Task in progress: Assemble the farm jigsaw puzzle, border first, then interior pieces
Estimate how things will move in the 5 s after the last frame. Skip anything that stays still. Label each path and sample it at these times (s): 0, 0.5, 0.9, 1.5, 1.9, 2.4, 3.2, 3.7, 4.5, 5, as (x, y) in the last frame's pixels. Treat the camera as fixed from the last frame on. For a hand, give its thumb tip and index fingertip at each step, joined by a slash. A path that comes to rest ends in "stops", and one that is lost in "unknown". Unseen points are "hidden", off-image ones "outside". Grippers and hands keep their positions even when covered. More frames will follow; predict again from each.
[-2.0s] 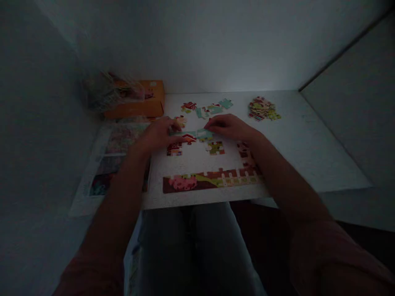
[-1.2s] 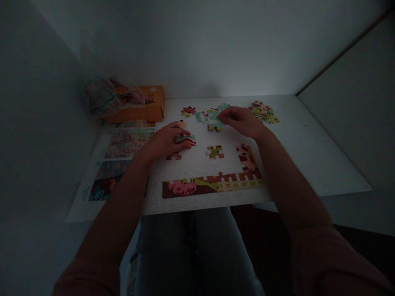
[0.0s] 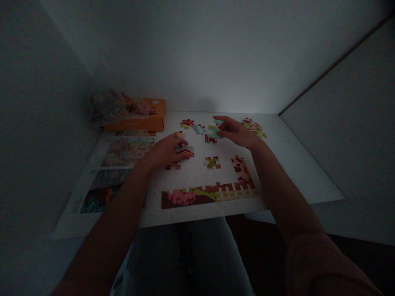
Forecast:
mint puzzle piece with cloud and green edge: hidden hidden (226, 133) (226, 133) (226, 133) (226, 133) (226, 133) (226, 133) (224, 134) (212, 143)
mint puzzle piece with red roof tip: (213, 132) (208, 147) (197, 150) stops
mint and white puzzle piece with red tab: (198, 129) (198, 129) (198, 129) (198, 129) (198, 129) (198, 129) (199, 131) (236, 124) (206, 128) (206, 128)
right hand: (214, 135)/(213, 123) (207, 144)/(208, 137) (200, 150)/(199, 147) (201, 150)/(200, 149) (198, 151)/(199, 149) (208, 139)/(207, 133) (200, 138)/(202, 128) (233, 127)/(236, 122) (226, 140)/(228, 134) (212, 143)/(212, 139)

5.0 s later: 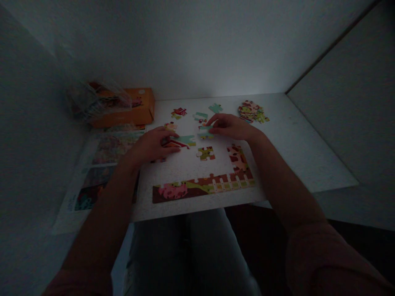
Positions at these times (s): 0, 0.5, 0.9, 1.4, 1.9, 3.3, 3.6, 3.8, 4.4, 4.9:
mint puzzle piece with cloud and green edge: (206, 132) (200, 140) stops
plain mint puzzle piece: (215, 109) (215, 109) (215, 109) (215, 109) (215, 109) (215, 109) (214, 109) (213, 110) (218, 131) (218, 129)
green and brown puzzle piece: (206, 154) (206, 154) (206, 154) (206, 154) (208, 154) (226, 127) (226, 127) (226, 127) hidden hidden
left hand: (180, 148)/(178, 139) (187, 149)/(191, 142) (188, 149)/(192, 144) (185, 145)/(192, 142) (183, 144)/(185, 139) (179, 144)/(181, 140) stops
right hand: (206, 133)/(206, 128) (201, 139)/(202, 136) (207, 132)/(204, 129) (209, 147)/(211, 142) (211, 161)/(212, 148) (217, 114)/(221, 112) unknown

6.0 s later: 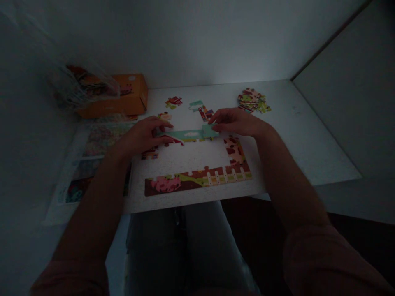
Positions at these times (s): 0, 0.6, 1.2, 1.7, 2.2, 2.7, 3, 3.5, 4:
green and brown puzzle piece: hidden hidden hidden (223, 117) (225, 115) (221, 114) (198, 138) (194, 143) (199, 141)
left hand: (173, 139)/(172, 130) (173, 139)/(172, 130) (173, 139)/(171, 129) (172, 137)/(171, 129) (172, 135)/(169, 127) (173, 136)/(171, 128) (174, 138)/(174, 129) (177, 141)/(180, 132) (178, 142)/(180, 133)
right hand: (210, 132)/(211, 125) (210, 135)/(211, 130) (213, 124)/(216, 119) (221, 124)/(227, 116) (221, 115)/(229, 110) (219, 113)/(225, 110) (200, 135)/(204, 133) (197, 140)/(202, 137) (203, 138)/(204, 131)

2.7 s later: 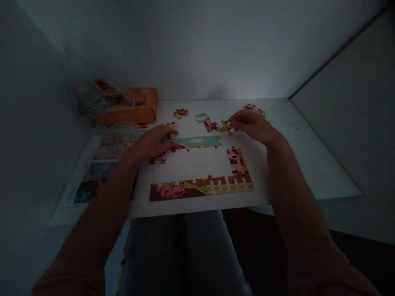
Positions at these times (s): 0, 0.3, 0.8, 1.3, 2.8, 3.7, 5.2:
green and brown puzzle piece: (226, 127) (205, 148) (202, 152) (206, 151) (223, 119) hidden (219, 122)
red barn puzzle piece: (211, 126) (211, 126) (211, 126) (211, 126) (211, 126) (214, 124) (171, 161)
left hand: (179, 145)/(178, 137) (180, 146)/(181, 138) (183, 149)/(186, 141) (184, 150)/(185, 142) (179, 149)/(173, 134) (179, 147)/(172, 132) (170, 142)/(166, 142)
right hand: (224, 126)/(229, 124) (205, 145)/(209, 143) (202, 149)/(206, 147) (208, 148)/(209, 142) (224, 123)/(231, 119) (214, 123)/(219, 117) (170, 165)/(170, 157)

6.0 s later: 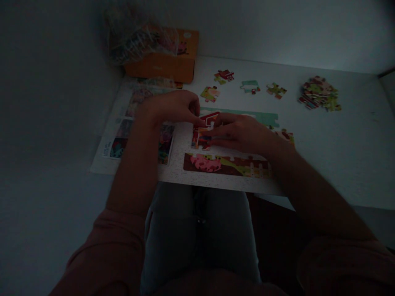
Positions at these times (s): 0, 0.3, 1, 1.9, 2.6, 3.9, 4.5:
red barn puzzle piece: (202, 138) (200, 141) (200, 142) (200, 139) (196, 129) stops
left hand: (201, 125)/(196, 118) (199, 125)/(195, 117) (200, 126)/(197, 116) (199, 125)/(197, 112) (204, 119)/(197, 111) (209, 100)/(207, 89) (207, 90)/(207, 80)
right hand: (208, 143)/(199, 139) (208, 147)/(198, 135) (204, 151)/(195, 138) (205, 148)/(197, 139) (251, 130)/(251, 107) (245, 111)/(242, 104) (245, 111)/(242, 104)

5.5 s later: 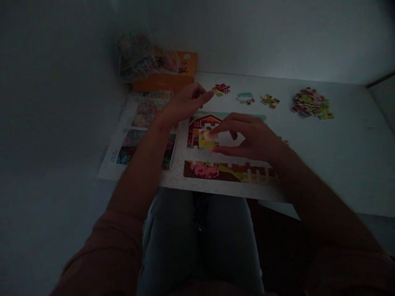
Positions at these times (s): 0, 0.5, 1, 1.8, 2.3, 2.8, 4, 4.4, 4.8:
peach and lime puzzle piece: (208, 139) (195, 155) stops
left hand: (212, 96)/(208, 100) (211, 122)/(206, 117) (210, 125)/(208, 118) (213, 121)/(206, 117) (212, 121)/(206, 117) (214, 122)/(209, 117) (214, 120)/(211, 110) (212, 120)/(208, 113) (214, 119)/(206, 112)
right hand: (211, 150)/(208, 138) (201, 163)/(196, 156) (202, 161)/(196, 156) (200, 159)/(195, 153) (204, 167)/(197, 163) (206, 163)/(197, 161) (245, 117)/(241, 102) (258, 119)/(256, 115) (265, 108)/(265, 102)

